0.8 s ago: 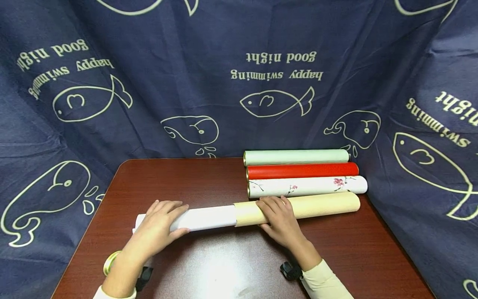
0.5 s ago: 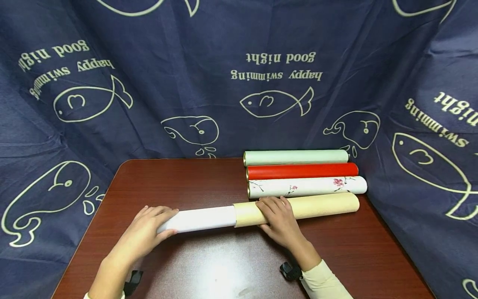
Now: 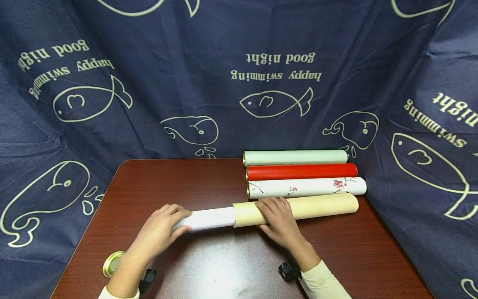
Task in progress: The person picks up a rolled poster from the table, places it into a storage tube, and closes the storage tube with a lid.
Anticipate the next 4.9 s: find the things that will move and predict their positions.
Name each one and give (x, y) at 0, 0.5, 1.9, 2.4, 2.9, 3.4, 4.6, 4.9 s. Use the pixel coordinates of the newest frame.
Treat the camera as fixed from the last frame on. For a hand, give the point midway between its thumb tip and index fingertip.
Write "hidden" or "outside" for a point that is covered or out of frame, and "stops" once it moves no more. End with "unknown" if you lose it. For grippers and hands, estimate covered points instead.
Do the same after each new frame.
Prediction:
rolled white poster: (205, 219) (219, 218) (216, 219) (228, 219) (228, 217) hidden hidden hidden
round gold metal lid: (113, 263) (113, 263) (113, 263) (113, 263) (113, 263) (113, 263) (152, 257) (196, 241)
left hand: (195, 222) (219, 220) (211, 220) (231, 219) (231, 216) (175, 232) (165, 252) (204, 234)

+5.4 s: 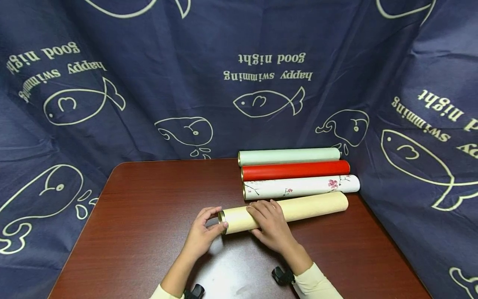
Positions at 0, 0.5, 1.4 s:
pale yellow storage tube: (285, 211) (285, 211) (299, 206)
round gold metal lid: (222, 222) (221, 223) (239, 216)
left hand: (229, 218) (227, 220) (217, 226)
right hand: (254, 220) (253, 221) (264, 217)

